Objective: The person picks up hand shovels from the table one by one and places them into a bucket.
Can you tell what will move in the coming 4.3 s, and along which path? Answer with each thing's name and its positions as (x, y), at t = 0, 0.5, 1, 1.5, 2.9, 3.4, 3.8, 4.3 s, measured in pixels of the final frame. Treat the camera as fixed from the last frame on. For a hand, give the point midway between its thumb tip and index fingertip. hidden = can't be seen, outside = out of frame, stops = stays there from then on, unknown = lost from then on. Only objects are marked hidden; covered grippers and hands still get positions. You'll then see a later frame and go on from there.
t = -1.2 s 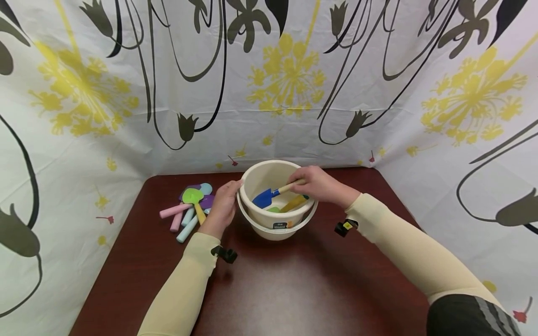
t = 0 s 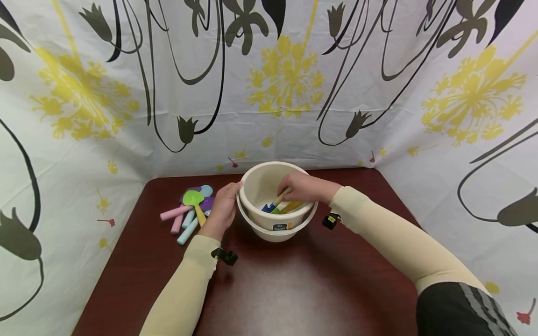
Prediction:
left hand: (248, 185) (249, 185) (249, 185) (249, 185) (248, 186) (247, 186) (241, 186) (210, 205)
right hand: (284, 199) (290, 199) (293, 201) (289, 192) (311, 179) stops

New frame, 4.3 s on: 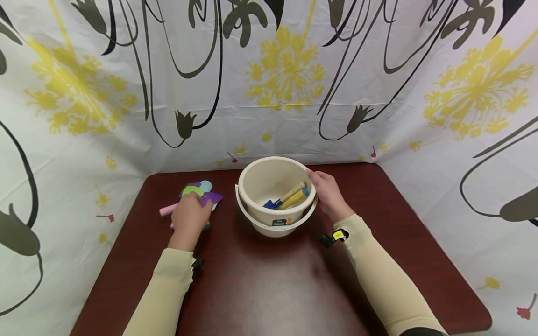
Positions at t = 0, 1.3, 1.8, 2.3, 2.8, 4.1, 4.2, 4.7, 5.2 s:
green shovel with yellow handle: (195, 195) (197, 204) (196, 203) (198, 199) (198, 197) (199, 186) (199, 185) (208, 175) (208, 164)
left hand: (209, 201) (202, 218) (194, 211) (193, 204) (195, 198) (197, 183) (197, 182) (200, 170) (197, 158)

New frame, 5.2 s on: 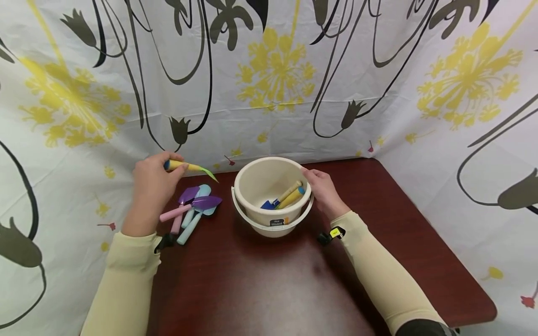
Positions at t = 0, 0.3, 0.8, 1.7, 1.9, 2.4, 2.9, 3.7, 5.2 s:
green shovel with yellow handle: (192, 167) (195, 161) (205, 151) (236, 151) (242, 154) (251, 166) (255, 173) (259, 181) (267, 183)
left hand: (189, 162) (189, 156) (201, 146) (234, 145) (241, 149) (254, 159) (261, 164) (269, 173) (280, 168)

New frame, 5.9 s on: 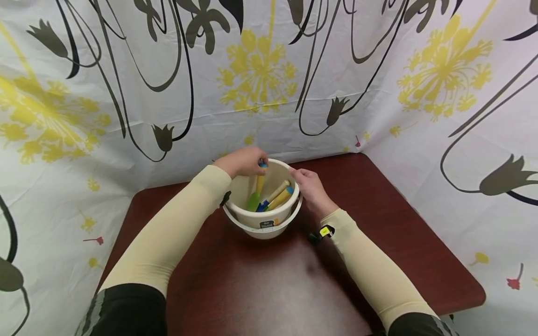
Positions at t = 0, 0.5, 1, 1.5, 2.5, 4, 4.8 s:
purple shovel with pink handle: (160, 224) (160, 224) (160, 224) (160, 224) (160, 224) (176, 213) (176, 213)
left hand: (272, 170) (277, 173) (275, 173) (273, 171) (207, 173) (167, 221) (165, 222)

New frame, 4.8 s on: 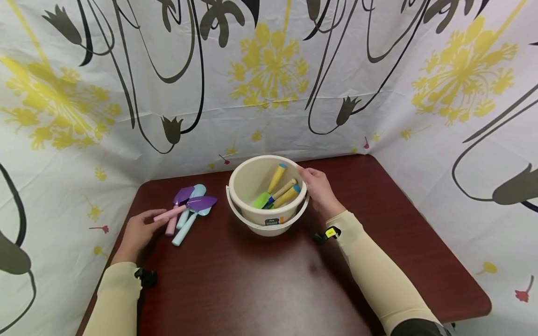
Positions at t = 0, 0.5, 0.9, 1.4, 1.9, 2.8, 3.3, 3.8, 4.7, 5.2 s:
purple shovel with pink handle: (185, 207) (185, 208) (185, 207) (185, 203) (179, 196) (183, 181) (196, 177) (209, 174) (231, 175) (240, 177)
left hand: (171, 214) (171, 212) (170, 213) (168, 209) (161, 202) (160, 189) (171, 183) (184, 179) (204, 172) (213, 170)

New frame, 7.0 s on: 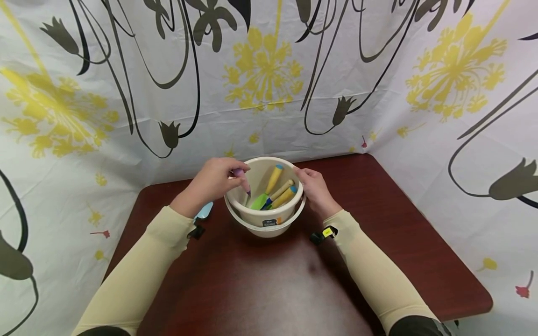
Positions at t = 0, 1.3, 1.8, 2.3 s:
purple shovel with pink handle: (248, 189) (257, 195) (262, 195) (265, 195)
left hand: (251, 174) (265, 181) (274, 181) (280, 180)

